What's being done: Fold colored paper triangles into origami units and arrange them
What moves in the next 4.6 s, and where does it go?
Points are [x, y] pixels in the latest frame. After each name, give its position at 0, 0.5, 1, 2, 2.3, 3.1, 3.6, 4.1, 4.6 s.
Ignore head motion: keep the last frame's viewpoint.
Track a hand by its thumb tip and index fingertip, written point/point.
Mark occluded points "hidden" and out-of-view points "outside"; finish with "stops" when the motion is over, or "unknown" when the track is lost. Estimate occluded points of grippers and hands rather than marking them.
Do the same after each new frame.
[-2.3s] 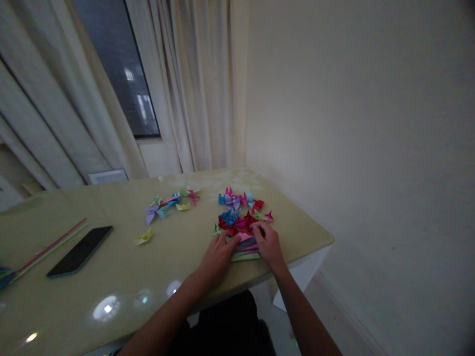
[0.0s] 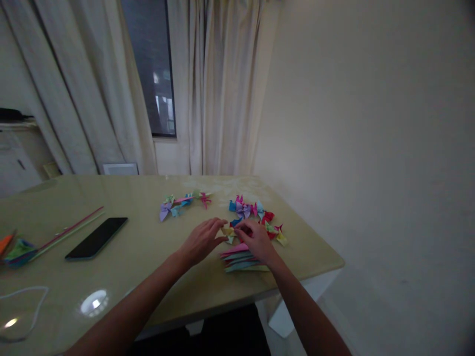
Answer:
yellow origami flower: [229, 233] [285, 228] stops
light blue origami flower: [176, 211] [181, 215] [238, 226] [269, 208] [267, 207] [267, 207] hidden hidden hidden
lavender origami flower: [165, 212] [165, 212] [165, 212] [169, 211] [169, 215] [209, 216] [257, 191] [252, 198] [251, 199]
magenta origami flower: [205, 200] [205, 200] [205, 200] [205, 200] [205, 200] [205, 200] [205, 200] [207, 200] [223, 190]
left hand: [224, 234]/[226, 225] [174, 216]/[181, 217] [225, 230]/[234, 229] [168, 221]/[169, 221] [168, 220]/[169, 219] [208, 215]/[209, 215] [184, 204]/[186, 198] [206, 201]/[208, 200] [221, 188]/[221, 190]
right hand: [236, 229]/[234, 230] [289, 227]/[288, 230] [244, 223]/[243, 220] [268, 206]/[267, 205] [264, 196]/[262, 193] [208, 218]/[206, 215] [259, 189]/[256, 190] [256, 198]/[253, 199] [229, 183]/[228, 181]

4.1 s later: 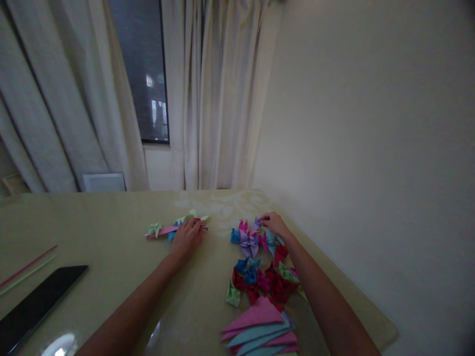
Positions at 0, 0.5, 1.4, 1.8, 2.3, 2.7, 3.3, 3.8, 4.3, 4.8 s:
magenta origami flower: [202, 228] [223, 219] [272, 225] hidden hidden hidden hidden hidden hidden hidden
pale green origami crane: [191, 217] [191, 217] [204, 211] [230, 208] [251, 202] [243, 213] [245, 213] stops
pink paper triangle: [165, 231] [165, 231] [165, 231] [165, 231] [176, 232] [179, 226] [220, 219] [271, 255] [263, 306] [262, 309]
blue origami crane: [174, 233] [174, 233] [174, 233] [174, 233] [174, 233] [174, 233] [174, 233] [187, 226] [195, 244] [190, 273]
left hand: [201, 230]/[203, 227] [220, 218]/[220, 219] [198, 205]/[198, 207] [219, 205]/[220, 206] [177, 230]/[171, 219] [182, 226]/[175, 228] [218, 212]/[220, 213] [188, 233]/[189, 229] [206, 248]/[200, 243] [205, 275]/[200, 258]
right hand: [262, 222]/[258, 223] [232, 212]/[230, 207] [276, 227]/[274, 225] [235, 214]/[236, 196] [255, 205]/[252, 203] [246, 207]/[244, 204] [231, 205]/[233, 210] [259, 238]/[254, 239] [240, 302]/[239, 309] [240, 335]/[237, 335]

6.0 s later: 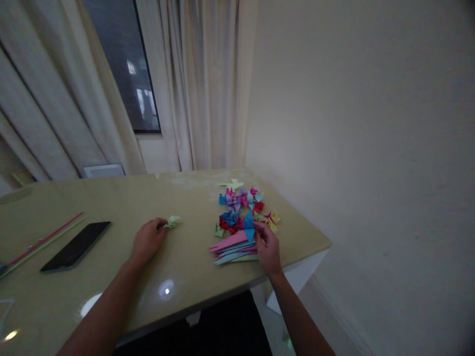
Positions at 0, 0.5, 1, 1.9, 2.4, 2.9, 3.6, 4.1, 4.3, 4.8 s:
blue origami crane: [249, 226] [233, 214] [221, 201] stops
light green origami flower: [172, 222] [175, 219] [195, 228] [223, 204] [218, 212] stops
left hand: [165, 226]/[167, 224] [172, 220]/[172, 223] [191, 227]/[190, 233] [208, 246]/[210, 243] [221, 256]/[218, 243] [232, 257]/[237, 245] [191, 298]/[185, 272] [171, 315]/[184, 296] [173, 320]/[179, 299] [180, 315]/[180, 298]
right hand: [254, 230]/[251, 224] [242, 217]/[237, 213] [211, 224]/[208, 218] [230, 207]/[224, 203] [264, 209]/[259, 206] [275, 211]/[272, 209] [285, 211]/[287, 214] [286, 212]/[288, 215] [288, 213]/[290, 216] [285, 211]/[286, 225]

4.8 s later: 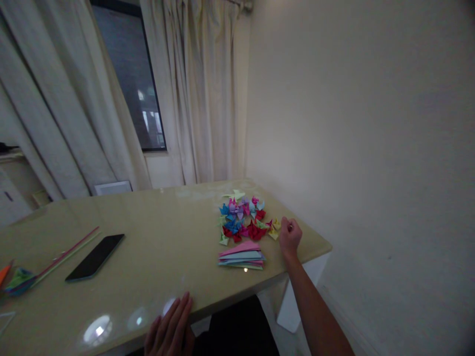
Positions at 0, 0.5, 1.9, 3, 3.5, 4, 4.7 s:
stack of folded paper triangles: [242, 256] [242, 256] [251, 255] [242, 192] [242, 180] [238, 184] [243, 183]
left hand: [190, 321]/[191, 302] [182, 321]/[192, 302] [242, 262]/[242, 252] [242, 199]/[241, 197] [238, 187]/[238, 187] [234, 191]/[235, 188] [240, 181]/[237, 186]
right hand: [284, 217]/[287, 229] [288, 215]/[287, 232] [276, 216]/[283, 209] [270, 208]/[268, 210] [268, 204]/[265, 207] [262, 203]/[262, 208] [258, 206]/[257, 211]

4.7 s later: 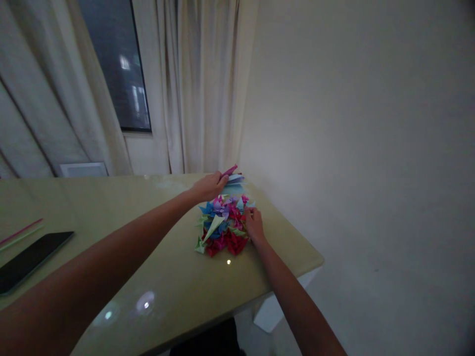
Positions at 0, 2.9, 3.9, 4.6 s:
bunch of colorful origami pieces: [224, 225] [204, 165] [205, 224] [196, 210]
left hand: [228, 177]/[224, 182] [207, 166]/[197, 149] [216, 273]/[214, 231] [164, 191]/[158, 187]
right hand: [247, 206]/[245, 212] [214, 153]/[211, 161] unknown

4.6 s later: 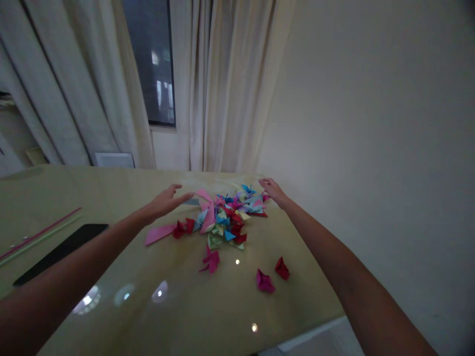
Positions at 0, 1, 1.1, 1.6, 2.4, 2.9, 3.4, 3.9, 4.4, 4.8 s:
bunch of colorful origami pieces: [224, 216] [217, 178] [217, 178] [215, 227] [182, 229] [171, 238] [171, 235] [164, 238] stops
red origami tulip: [282, 269] [282, 269] [282, 269] [282, 269] [282, 269] [239, 244] hidden hidden hidden hidden
pink paper triangle: hidden hidden hidden hidden [236, 212] [236, 212] [232, 213] [230, 240] [227, 246] [250, 253]
left hand: [195, 194]/[187, 187] [222, 186]/[209, 165] [219, 182]/[206, 163] [190, 221]/[187, 208] [217, 251]/[217, 249] [230, 248]/[239, 234] [205, 239]/[213, 232] [219, 247]/[223, 234] [216, 244]/[220, 245] [208, 236]/[216, 220]
right hand: [260, 179]/[260, 180] [220, 171]/[219, 170] [221, 169]/[221, 168] [254, 205]/[255, 201] [245, 204]/[244, 207] [233, 243]/[229, 238] [231, 217]/[229, 207] [229, 235]/[232, 236] [221, 245]/[224, 241] [252, 243]/[251, 241]

